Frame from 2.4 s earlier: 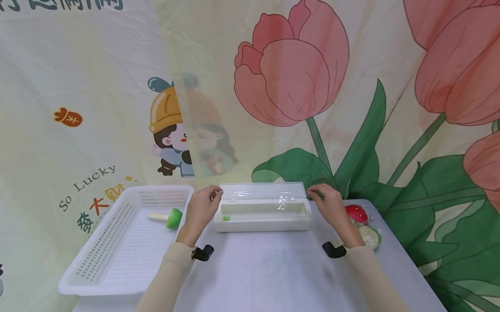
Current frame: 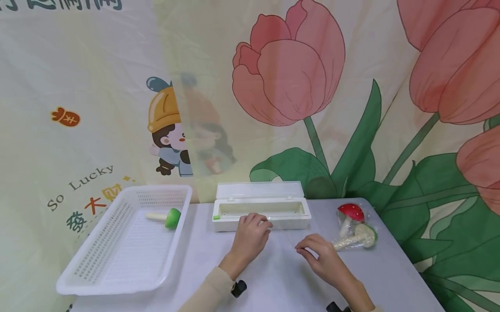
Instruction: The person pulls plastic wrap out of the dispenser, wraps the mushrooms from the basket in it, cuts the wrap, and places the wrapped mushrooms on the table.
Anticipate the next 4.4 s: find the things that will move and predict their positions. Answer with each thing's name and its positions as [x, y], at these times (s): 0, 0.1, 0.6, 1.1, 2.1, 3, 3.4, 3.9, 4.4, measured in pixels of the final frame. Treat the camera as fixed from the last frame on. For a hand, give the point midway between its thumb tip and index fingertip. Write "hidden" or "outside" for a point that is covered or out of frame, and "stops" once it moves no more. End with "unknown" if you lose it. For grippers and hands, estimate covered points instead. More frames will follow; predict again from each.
clear plastic wrap sheet: [280, 231] [277, 230] [273, 228] [273, 227] [267, 238] [268, 215] [268, 202] [269, 193] [271, 194]
left hand: [269, 230] [261, 228] [249, 222] [247, 216] [224, 248] [218, 215] [220, 196] [220, 185] [213, 183]
right hand: [295, 253] [296, 254] [305, 247] [310, 243] [312, 254] [315, 216] [313, 195] [319, 183] [328, 182]

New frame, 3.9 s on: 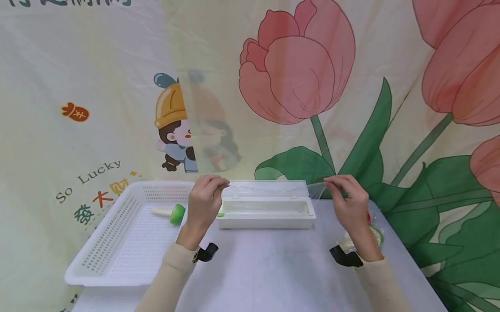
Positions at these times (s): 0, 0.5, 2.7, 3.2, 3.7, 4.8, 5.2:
clear plastic wrap sheet: [274, 192] [276, 193] [270, 265] [270, 269] stops
left hand: [224, 183] [218, 181] outside [222, 300] [215, 271] [159, 200] [160, 208]

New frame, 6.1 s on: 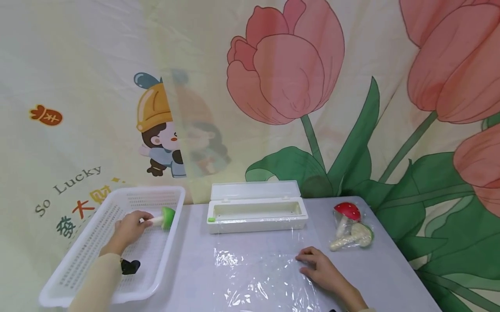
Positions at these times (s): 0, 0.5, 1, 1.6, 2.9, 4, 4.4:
green-capped toy mushroom: [161, 219] [159, 206] [206, 224] [273, 268] [274, 279] [272, 283] [272, 283]
left hand: [148, 222] [144, 211] [190, 227] [258, 271] [255, 279] [220, 307] outside
right hand: [296, 266] [296, 266] [296, 266] [296, 266] [296, 266] [309, 286] outside

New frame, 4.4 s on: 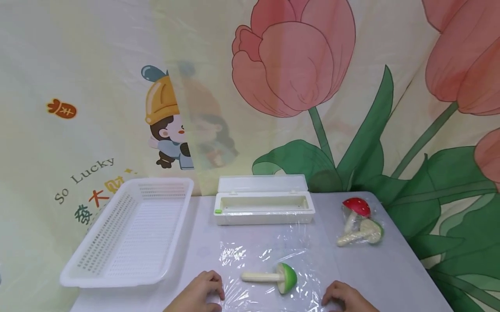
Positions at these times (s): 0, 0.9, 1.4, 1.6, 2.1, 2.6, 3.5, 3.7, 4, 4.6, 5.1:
green-capped toy mushroom: [276, 277] [276, 277] [276, 277] [274, 272] [274, 268] [273, 269] [271, 264] [270, 264] [269, 264] [271, 260] [267, 251]
clear plastic wrap sheet: [268, 269] [266, 265] [262, 261] [262, 260] [261, 259] [262, 258] [265, 247] [264, 246] [264, 246] [264, 245] [263, 241]
left hand: [221, 308] [220, 306] [220, 305] [221, 306] [220, 305] [222, 292] [245, 248] [245, 258] [246, 273] [248, 269] [247, 263]
right hand: outside [305, 280] [285, 260] [282, 257] [281, 248] [280, 259] [278, 256] [279, 257] [280, 262] [278, 256] [276, 242]

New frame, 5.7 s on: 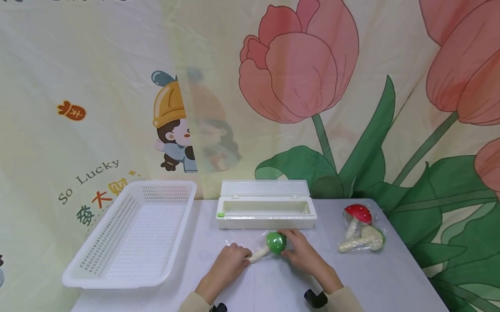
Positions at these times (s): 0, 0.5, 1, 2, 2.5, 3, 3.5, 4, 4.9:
green-capped toy mushroom: [267, 248] [266, 246] [266, 245] [268, 247] [270, 249] [267, 245] [267, 242] [264, 242] [247, 245]
clear plastic wrap sheet: [263, 241] [262, 240] [262, 239] [263, 240] [266, 244] [264, 241] [264, 240] [260, 240] [247, 240]
left hand: [249, 262] [248, 258] [249, 258] [252, 258] [252, 260] [249, 254] [245, 251] [234, 239] [221, 215]
right hand: [278, 243] [275, 243] [273, 242] [276, 244] [276, 242] [272, 237] [271, 239] [272, 236] [234, 212]

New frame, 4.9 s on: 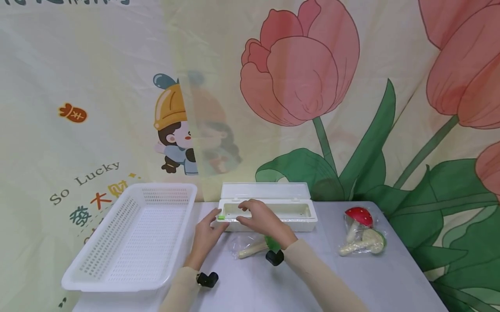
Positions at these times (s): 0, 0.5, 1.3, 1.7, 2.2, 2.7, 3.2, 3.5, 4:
small green slide cutter: [221, 217] [221, 217] [224, 216] [227, 216] [257, 217] [290, 217] [308, 217] stops
right hand: [235, 215] [220, 217] [222, 219] [226, 219] [254, 219] [287, 220] [308, 218] [312, 219] [302, 223]

